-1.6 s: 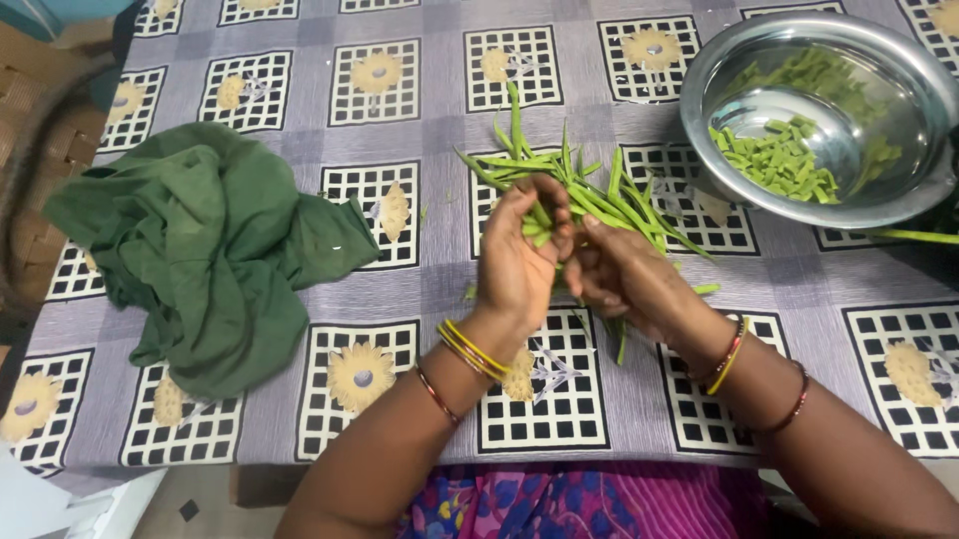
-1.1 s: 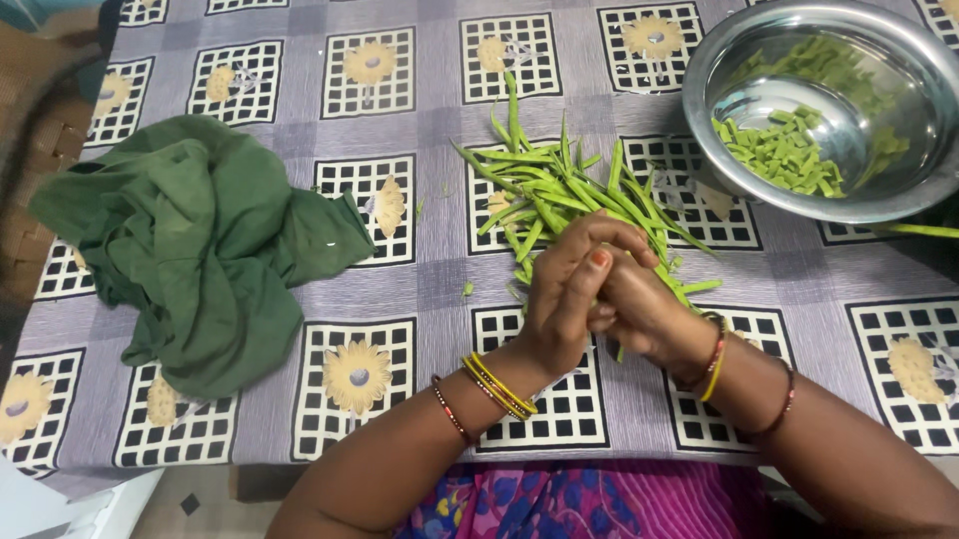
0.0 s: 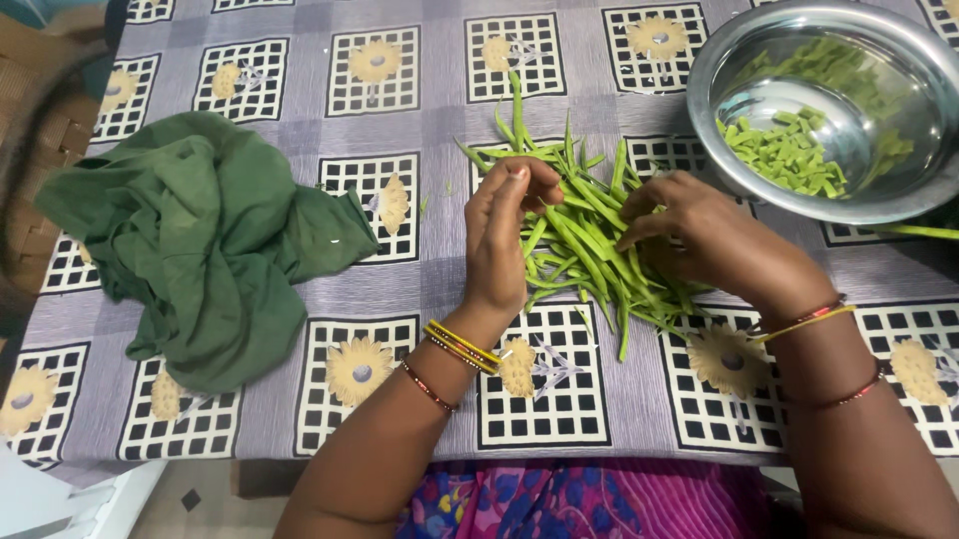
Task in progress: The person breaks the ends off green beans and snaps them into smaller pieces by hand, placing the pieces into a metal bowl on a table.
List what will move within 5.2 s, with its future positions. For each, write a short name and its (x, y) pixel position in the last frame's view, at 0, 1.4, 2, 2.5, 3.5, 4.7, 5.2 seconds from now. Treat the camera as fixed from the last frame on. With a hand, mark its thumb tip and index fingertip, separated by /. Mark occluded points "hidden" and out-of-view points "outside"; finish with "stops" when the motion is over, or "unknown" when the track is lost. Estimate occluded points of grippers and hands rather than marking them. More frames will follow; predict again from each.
green bean: hidden (594, 228) (620, 220) (662, 162) (599, 224) (595, 216) (671, 183)
left hand: (517, 173)/(551, 182) (597, 245)/(592, 251) (616, 230)/(623, 238) (646, 323)/(642, 294) (600, 241)/(597, 240) (586, 217)/(595, 212) (567, 216)/(568, 221)
right hand: (651, 257)/(621, 247) (621, 245)/(600, 230) (629, 225)/(623, 213) (677, 168)/(677, 159) (620, 230)/(601, 222) (608, 220)/(604, 205) (679, 187)/(674, 180)

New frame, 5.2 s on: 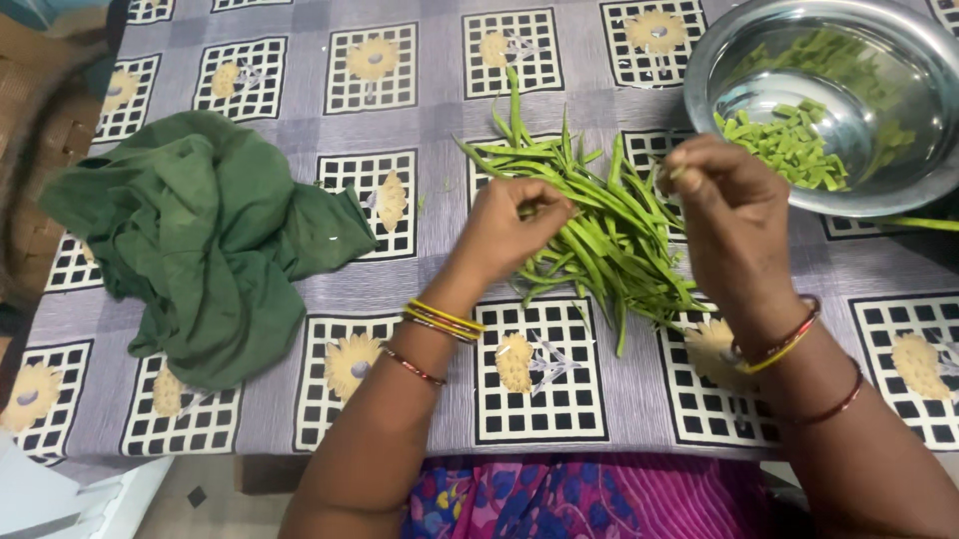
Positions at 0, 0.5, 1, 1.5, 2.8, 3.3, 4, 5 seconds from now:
green bean: (674, 174) (588, 202) (586, 214) (593, 217) (589, 205) (730, 126) (604, 205) (609, 219)
left hand: (569, 209)/(570, 214) (575, 230)/(583, 196) (585, 226)/(568, 218) (599, 228)/(588, 239) (573, 205)/(584, 205) (580, 213)/(586, 219) (593, 214)/(599, 198) (611, 228)/(617, 231)
right hand: (682, 177)/(677, 170) (615, 201)/(607, 200) (604, 220)/(591, 201) (613, 225)/(599, 211) (602, 214)/(596, 199) (730, 136)/(726, 126) (624, 206)/(610, 202) (615, 221)/(608, 213)

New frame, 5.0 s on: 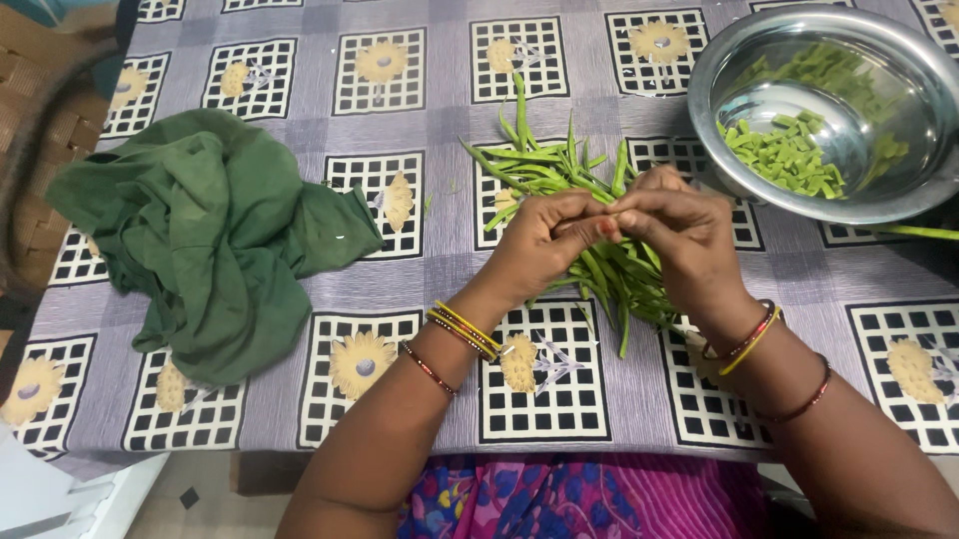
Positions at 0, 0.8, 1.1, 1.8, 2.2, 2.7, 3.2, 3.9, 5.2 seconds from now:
green bean: (611, 219) (603, 198) (599, 207) (603, 211) (596, 215) (605, 211) (604, 201) hidden hidden
left hand: (613, 228)/(618, 231) (575, 197)/(589, 205) (590, 215)/(598, 212) (597, 236)/(592, 221) (603, 233)/(591, 211) (598, 222)/(598, 213) (594, 216)/(592, 209) (532, 188)/(548, 179) (515, 152)/(546, 148)
right hand: (617, 221)/(611, 213) (615, 205)/(613, 199) (609, 213)/(604, 211) (622, 216)/(604, 196) (619, 217)/(612, 202) (612, 220)/(612, 212) (610, 215)/(612, 214) (606, 204)/(581, 223) (565, 341)/(561, 331)

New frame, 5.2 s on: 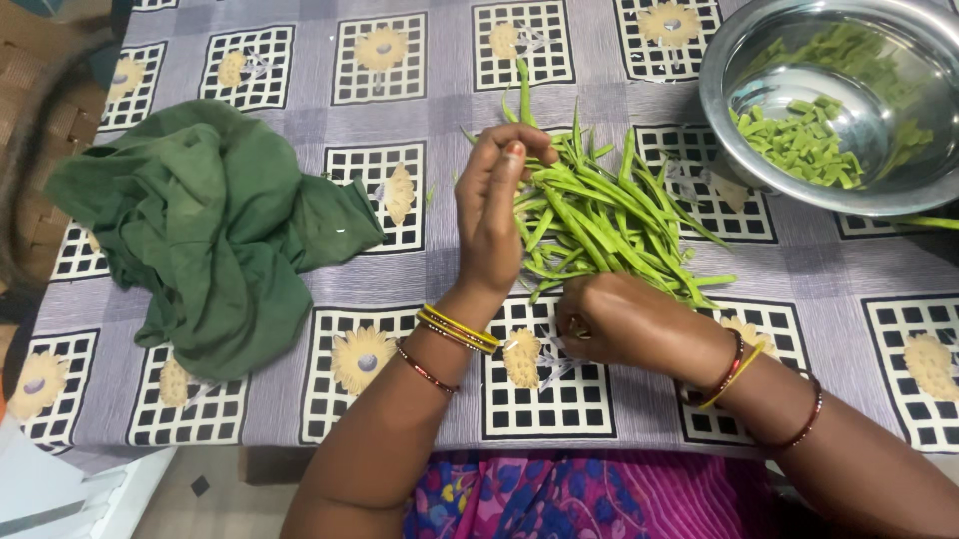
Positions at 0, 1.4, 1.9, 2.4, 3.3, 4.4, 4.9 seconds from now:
green bean: hidden (617, 200) (574, 215) (577, 226) (618, 199) (588, 216) (587, 219)
left hand: (515, 150)/(547, 145) (565, 239)/(565, 223) (567, 229)/(570, 228) (571, 234)/(564, 234) (604, 269)/(601, 248) (580, 228)/(577, 217) (586, 229)/(581, 223)
right hand: (569, 343)/(565, 333) (646, 208)/(637, 187) (593, 236)/(577, 216) (596, 234)/(590, 224) (628, 200)/(618, 185) (606, 223)/(598, 211) (599, 229)/(595, 214)

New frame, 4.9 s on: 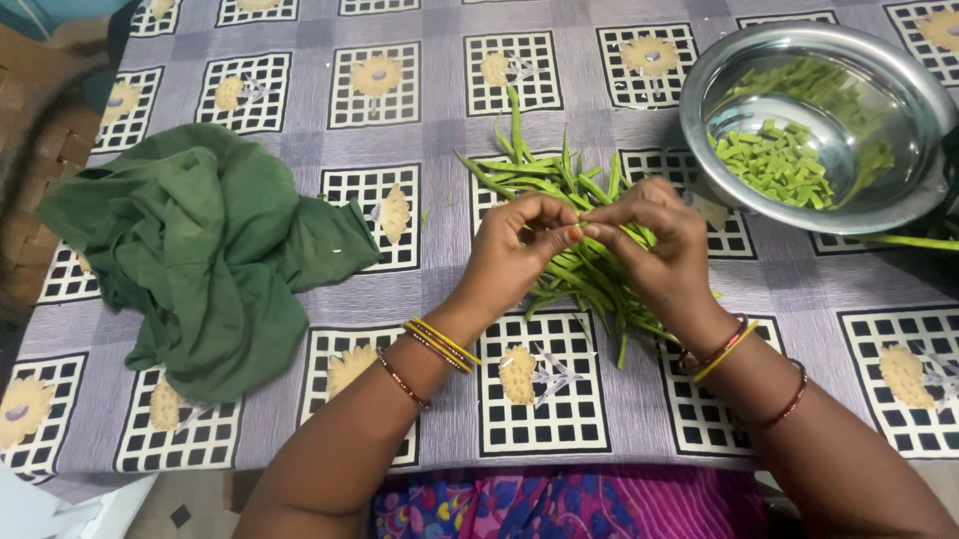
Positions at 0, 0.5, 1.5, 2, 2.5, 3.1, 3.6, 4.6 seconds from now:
green bean: (581, 223) (573, 217) (584, 228) (583, 220) (583, 201) (579, 221) (567, 223) (577, 218)
left hand: (580, 233)/(575, 228) (556, 204)/(555, 200) (580, 238)/(577, 230) (575, 228)/(574, 226) (566, 206)/(574, 220) (575, 228)/(581, 226) (540, 193)/(546, 196) (567, 222)/(568, 217)
right hand: (593, 232)/(589, 218) (584, 231)/(582, 225) (599, 235)/(592, 221) (590, 231)/(590, 224) (599, 213)/(591, 200) (590, 234)/(583, 218) (579, 235)/(572, 218) (593, 231)/(587, 212)

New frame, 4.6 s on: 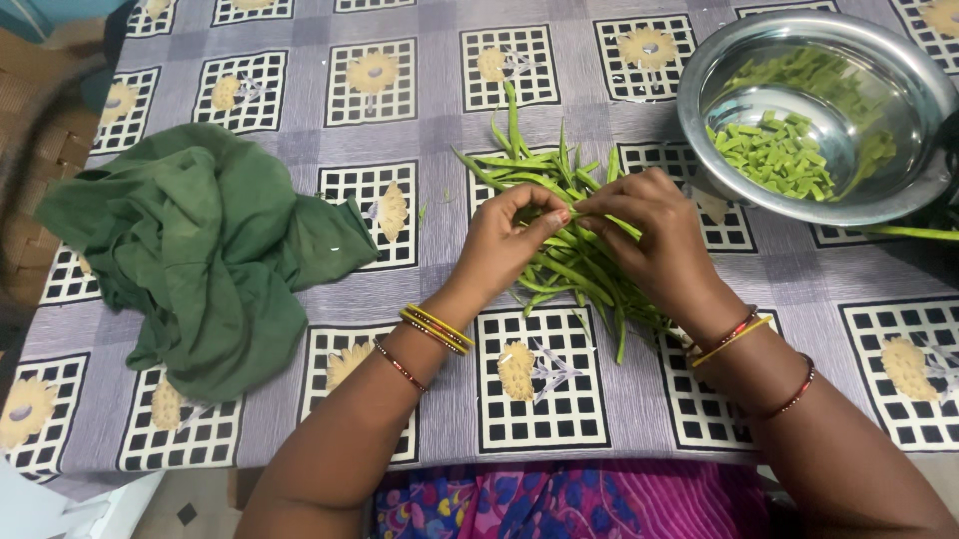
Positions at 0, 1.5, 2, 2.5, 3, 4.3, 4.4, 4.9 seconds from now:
green bean: (574, 213) (567, 201) (575, 214) (649, 164) (589, 209) (654, 156) (661, 167) (581, 218)
left hand: (565, 216)/(566, 212) (523, 187)/(525, 182) (563, 218)/(570, 217) (564, 232)/(565, 241) (575, 233)/(573, 230) (633, 283)/(635, 287) (620, 262)/(629, 273) (576, 216)/(586, 228)
right hand: (590, 225)/(584, 206) (586, 222)/(582, 208) (584, 224)/(583, 207) (649, 179)/(652, 164) (609, 202)/(603, 186) (660, 165)/(655, 168) (674, 158)/(674, 156) (590, 219)/(589, 214)

